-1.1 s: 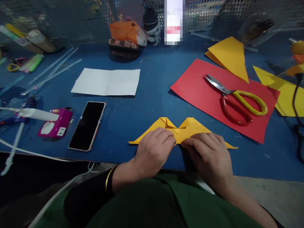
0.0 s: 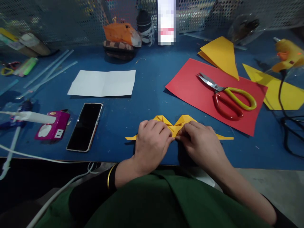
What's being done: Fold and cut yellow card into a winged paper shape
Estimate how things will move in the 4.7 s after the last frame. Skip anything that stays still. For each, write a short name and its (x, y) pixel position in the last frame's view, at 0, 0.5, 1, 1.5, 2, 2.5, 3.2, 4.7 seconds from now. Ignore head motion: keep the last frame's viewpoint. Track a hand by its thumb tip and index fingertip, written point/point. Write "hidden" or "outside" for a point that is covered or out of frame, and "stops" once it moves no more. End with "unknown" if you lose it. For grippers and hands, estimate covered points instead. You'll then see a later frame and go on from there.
left hand: (173, 134)/(169, 137) (174, 135)/(168, 137) (179, 144)/(179, 141) (182, 151)/(181, 138) (182, 151)/(183, 138) (183, 151)/(183, 139) (190, 154)/(191, 137) (198, 159)/(201, 137)
right hand: (181, 133)/(183, 138) (185, 134)/(186, 139) (187, 134)/(187, 139) (187, 134)/(189, 138) (190, 133)/(191, 138) (196, 134)/(197, 138) (202, 134)/(202, 138) (212, 134)/(212, 138)

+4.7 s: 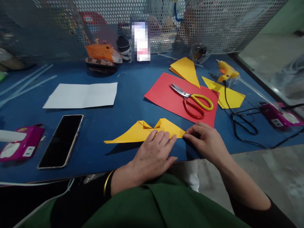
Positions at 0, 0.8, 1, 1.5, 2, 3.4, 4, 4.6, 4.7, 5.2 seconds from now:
left hand: (177, 158)/(176, 137) (178, 157)/(179, 137) (179, 156)/(179, 136) (178, 156)/(179, 137) (179, 156)/(179, 137) (143, 142)/(144, 145) (144, 139)/(140, 144) (140, 140)/(137, 147) (139, 140)/(136, 146) (137, 141)/(134, 146)
right hand: (185, 133)/(186, 137) (189, 133)/(190, 136) (190, 133)/(191, 135) (193, 149)/(189, 136) (186, 153)/(190, 134) (152, 161)/(153, 141) (152, 161)/(153, 140) (149, 160)/(148, 142) stops

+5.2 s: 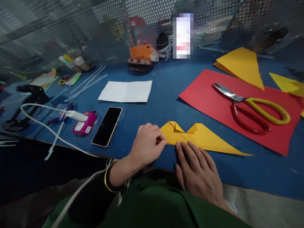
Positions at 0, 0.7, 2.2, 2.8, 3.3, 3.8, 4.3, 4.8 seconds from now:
left hand: (166, 140)/(163, 144) (163, 138)/(161, 144) (159, 139)/(155, 144) (154, 138)/(152, 143) (153, 139)/(150, 144) (150, 139)/(147, 144) (151, 139)/(147, 144) (146, 139)/(143, 144)
right hand: (177, 162)/(176, 144) (173, 160)/(172, 144) (163, 159)/(163, 143) (162, 159)/(161, 143) (162, 160)/(159, 143) (162, 159)/(159, 143) (156, 159)/(154, 143) (156, 159)/(153, 143)

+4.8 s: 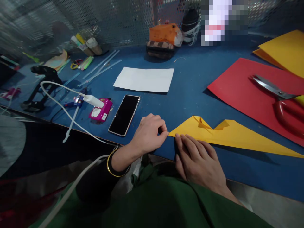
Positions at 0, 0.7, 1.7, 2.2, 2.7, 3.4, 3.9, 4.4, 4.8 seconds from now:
left hand: (165, 131)/(163, 136) (174, 150)/(173, 135) (182, 158)/(180, 135) (194, 164)/(197, 140) (217, 177)/(216, 143) (208, 166)/(215, 141) (209, 167)/(215, 142) (205, 167)/(211, 141) (193, 163)/(184, 135)
right hand: (178, 153)/(176, 136) (181, 154)/(177, 137) (192, 155)/(191, 138) (239, 164)/(240, 145) (271, 168)/(278, 150) (235, 164)/(234, 147) (279, 168)/(286, 153) (209, 162)/(215, 145) (209, 161)/(218, 145)

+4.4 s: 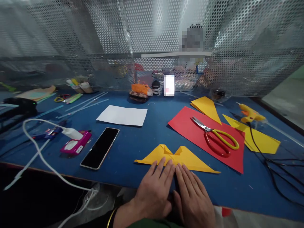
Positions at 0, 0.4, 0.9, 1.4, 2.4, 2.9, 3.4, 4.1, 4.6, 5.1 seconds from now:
left hand: (174, 195)/(175, 167) (162, 192)/(154, 164) (153, 186)/(149, 162) (165, 195)/(172, 169) (171, 196)/(174, 168) (169, 194)/(174, 168) (170, 196)/(174, 168) (167, 195)/(173, 169) (155, 198)/(147, 165) (165, 200)/(156, 166)
right hand: (176, 189)/(176, 170) (177, 189)/(177, 169) (177, 189)/(175, 169) (175, 188)/(177, 166) (215, 188)/(215, 168) (209, 193)/(207, 170) (198, 186)/(196, 168) (172, 187)/(175, 165) (176, 190)/(177, 170) outside/(204, 210)

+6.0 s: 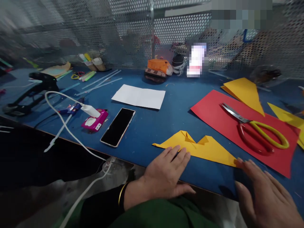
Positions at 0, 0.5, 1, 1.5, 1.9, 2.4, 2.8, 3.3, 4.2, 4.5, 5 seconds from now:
left hand: (199, 197)/(190, 154) (191, 186)/(179, 150) (169, 172)/(159, 146) (195, 192)/(186, 152) (200, 196)/(193, 153) (178, 179)/(166, 147) (180, 181)/(171, 148) (191, 189)/(186, 152) (196, 193)/(193, 154) stops
right hand: (235, 182)/(242, 157) (193, 171)/(195, 154) (193, 167)/(194, 153) (219, 177)/(223, 158) (215, 179)/(226, 155) (218, 178)/(223, 159) (218, 179)/(225, 158) (251, 189)/(250, 169) (230, 178)/(248, 161) (211, 176)/(230, 156) (222, 174)/(234, 156)

